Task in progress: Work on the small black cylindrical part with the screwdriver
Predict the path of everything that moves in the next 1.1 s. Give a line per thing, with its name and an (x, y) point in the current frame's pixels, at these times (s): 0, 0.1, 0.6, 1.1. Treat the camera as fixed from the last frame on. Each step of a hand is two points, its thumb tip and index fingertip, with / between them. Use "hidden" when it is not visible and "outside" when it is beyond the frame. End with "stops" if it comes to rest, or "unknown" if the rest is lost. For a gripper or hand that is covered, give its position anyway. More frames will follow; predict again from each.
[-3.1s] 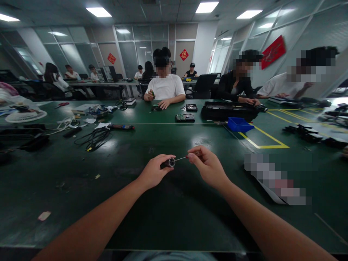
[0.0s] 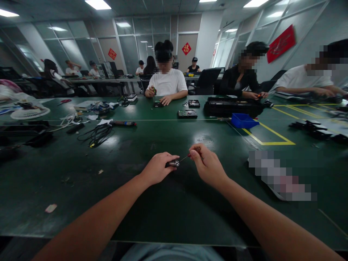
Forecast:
black cylindrical connector shell: (173, 163) (173, 162) (169, 157) hidden
left hand: (175, 168)/(180, 157) (175, 167)/(179, 157) (172, 161)/(175, 153) (181, 165)/(182, 160)

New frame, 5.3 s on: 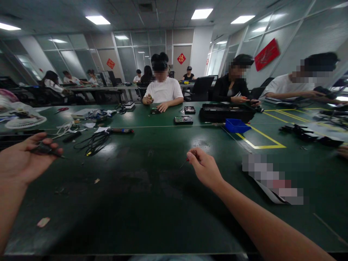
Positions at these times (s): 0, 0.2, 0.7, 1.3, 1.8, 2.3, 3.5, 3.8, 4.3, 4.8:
black cylindrical connector shell: (45, 149) (96, 146) (165, 167) (164, 165) (165, 165) (165, 165) (167, 167) (166, 168) stops
left hand: (44, 144)/(45, 138) (96, 144)/(98, 134) (169, 171)/(176, 166) (167, 170)/(170, 159) (170, 170)/(172, 160) (169, 171)/(172, 160) (171, 173)/(175, 161) (171, 174)/(175, 163) stops

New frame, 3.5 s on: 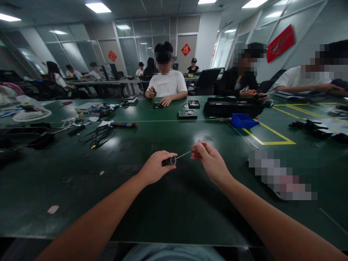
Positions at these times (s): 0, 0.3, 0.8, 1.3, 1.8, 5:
right hand: (197, 144)/(194, 147) (193, 150)/(190, 152) (193, 151)/(190, 152) (192, 150)/(190, 152) (194, 149)/(191, 150) (194, 148)/(191, 150)

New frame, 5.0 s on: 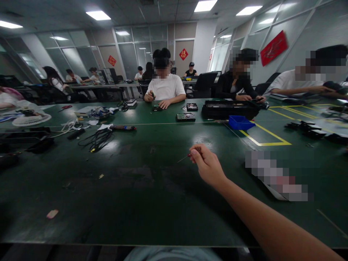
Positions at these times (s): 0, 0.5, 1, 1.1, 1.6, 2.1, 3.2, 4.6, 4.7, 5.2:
black cylindrical connector shell: hidden hidden (49, 154) (75, 150) (166, 162) (170, 166) (167, 161) (169, 163) stops
right hand: (192, 150)/(189, 152) (192, 151)/(189, 152) (192, 152)/(188, 154) (192, 152)/(188, 154) (189, 153)/(186, 155) (189, 153)/(188, 158) (187, 153)/(191, 161) (192, 150)/(189, 150) stops

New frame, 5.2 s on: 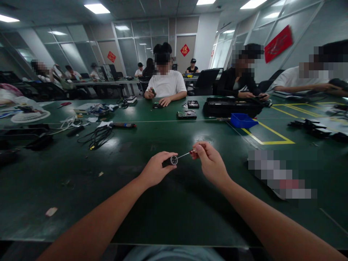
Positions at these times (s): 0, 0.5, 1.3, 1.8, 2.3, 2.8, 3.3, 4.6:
right hand: (195, 145)/(192, 149) (191, 151)/(191, 154) (193, 151)/(186, 154) (196, 142)/(193, 149) (197, 144)/(193, 148) (190, 149)/(195, 157) (191, 151)/(188, 153) (196, 143)/(193, 148)

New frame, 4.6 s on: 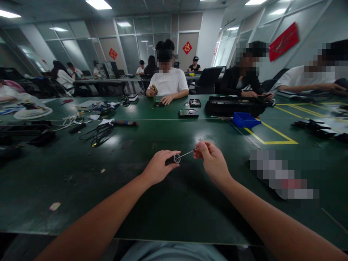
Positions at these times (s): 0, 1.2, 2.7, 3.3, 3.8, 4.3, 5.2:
right hand: (199, 142)/(195, 147) (194, 149)/(189, 144) (199, 141)/(197, 146) (194, 147)/(191, 150) stops

